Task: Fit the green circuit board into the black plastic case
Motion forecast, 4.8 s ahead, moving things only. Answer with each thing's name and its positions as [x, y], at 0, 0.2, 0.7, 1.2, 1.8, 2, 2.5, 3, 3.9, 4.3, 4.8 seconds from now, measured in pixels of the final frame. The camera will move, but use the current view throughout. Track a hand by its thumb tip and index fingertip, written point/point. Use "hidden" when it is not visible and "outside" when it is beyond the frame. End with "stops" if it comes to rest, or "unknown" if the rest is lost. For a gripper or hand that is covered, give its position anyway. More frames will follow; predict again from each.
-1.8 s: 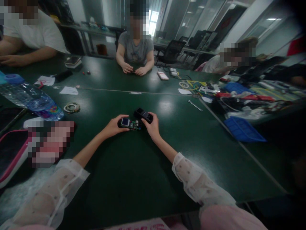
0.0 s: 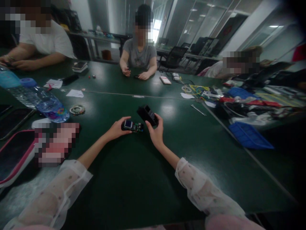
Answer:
black plastic case: [148, 116] [140, 119] [137, 123] [133, 126] [134, 128] [134, 127] [134, 128] [134, 128] stops
left hand: [131, 132]/[131, 117] [131, 132]/[131, 118] [132, 132]/[130, 117] [126, 118]/[129, 115] [128, 122]/[131, 119] [128, 122]/[131, 120] [129, 122]/[131, 121] [127, 121]/[132, 122] [127, 120]/[131, 122] [132, 133]/[131, 120] [132, 131]/[130, 120]
right hand: [148, 121]/[154, 114] [141, 126]/[145, 115] [138, 128]/[142, 117] [136, 132]/[136, 122] [134, 135]/[136, 124] [136, 131]/[136, 123] [136, 131]/[135, 124] [136, 131]/[135, 125] [136, 131]/[135, 124] [136, 127]/[137, 123] [134, 133]/[135, 121]

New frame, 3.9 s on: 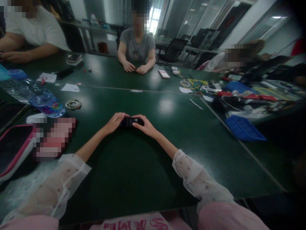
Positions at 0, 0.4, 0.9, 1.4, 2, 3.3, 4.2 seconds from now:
black plastic case: [131, 121] [131, 120] [130, 120] [136, 114] [145, 112] [145, 113] [138, 113]
left hand: [124, 114]/[129, 117] [130, 127]/[128, 114] stops
right hand: [133, 125]/[132, 118] [134, 121]/[134, 118] [132, 127]/[133, 116] [138, 119]/[140, 111] [144, 116]/[149, 111] [144, 117]/[149, 110] [140, 119]/[143, 108]

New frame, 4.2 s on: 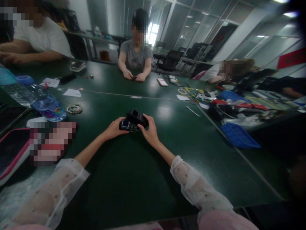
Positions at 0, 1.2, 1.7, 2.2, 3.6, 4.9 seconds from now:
black plastic case: [138, 119] [131, 128] [132, 127] [133, 127] [131, 125] [146, 116]
left hand: [128, 132]/[127, 119] [125, 122]/[128, 119] [126, 122]/[128, 120] [127, 123]/[129, 121] [129, 132]/[128, 119] [128, 131]/[128, 120]
right hand: [139, 125]/[143, 114] [133, 133]/[133, 123] [133, 132]/[133, 121] [134, 133]/[134, 123] [134, 128]/[134, 121] [146, 119]/[152, 116]

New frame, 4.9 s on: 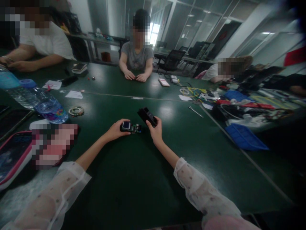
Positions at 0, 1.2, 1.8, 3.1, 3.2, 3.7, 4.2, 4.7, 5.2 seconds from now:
black plastic case: [148, 117] [134, 125] [133, 129] [133, 129] [133, 128] [132, 127] [132, 127] [145, 116] [145, 120]
left hand: [130, 133]/[130, 121] [130, 133]/[128, 117] [127, 123]/[129, 120] [124, 120]/[130, 123] [125, 120]/[130, 123] [129, 126]/[128, 118] [130, 134]/[128, 115] stops
right hand: [148, 121]/[154, 117] [136, 131]/[139, 120] [135, 134]/[135, 125] [134, 135]/[136, 124] [134, 135]/[136, 124] [134, 134]/[136, 123] [135, 134]/[136, 123] [145, 122]/[151, 116] [145, 124]/[150, 118]

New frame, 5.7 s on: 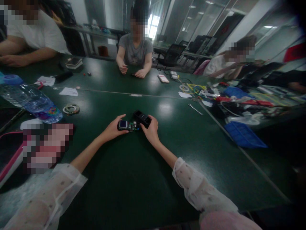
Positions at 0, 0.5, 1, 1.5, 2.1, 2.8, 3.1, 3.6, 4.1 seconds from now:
black plastic case: [142, 119] [140, 118] [133, 123] [130, 127] stops
left hand: [128, 132]/[126, 115] [128, 131]/[126, 114] [129, 134]/[125, 111] [122, 119]/[124, 113] [124, 121]/[127, 117] [124, 120]/[128, 119] [124, 121]/[128, 120] [124, 122]/[129, 122] [130, 133]/[129, 118]
right hand: [142, 124]/[148, 116] [140, 124]/[146, 116] [135, 129]/[138, 119] [132, 133]/[133, 123] [133, 130]/[133, 122] [133, 131]/[133, 124] stops

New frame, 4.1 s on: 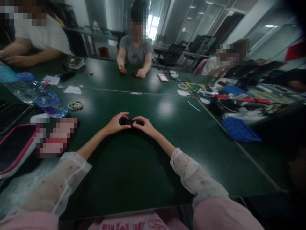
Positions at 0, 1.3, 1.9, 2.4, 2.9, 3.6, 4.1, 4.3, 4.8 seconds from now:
black plastic case: [131, 122] [130, 127] [129, 128] [135, 122] [145, 114] [145, 117] stops
left hand: [130, 127]/[129, 113] [128, 134]/[126, 123] [127, 136]/[127, 122] [127, 134]/[126, 121] [126, 134]/[128, 123] [126, 135]/[127, 121] [127, 134]/[126, 119] [127, 134]/[126, 122] [127, 134]/[126, 124]
right hand: [133, 125]/[133, 120] [135, 126]/[134, 124] [132, 136]/[132, 124] [135, 128]/[139, 119] [144, 119]/[150, 114] [144, 121]/[152, 111] [144, 121]/[149, 112] [145, 122]/[148, 113] [143, 122]/[147, 114]

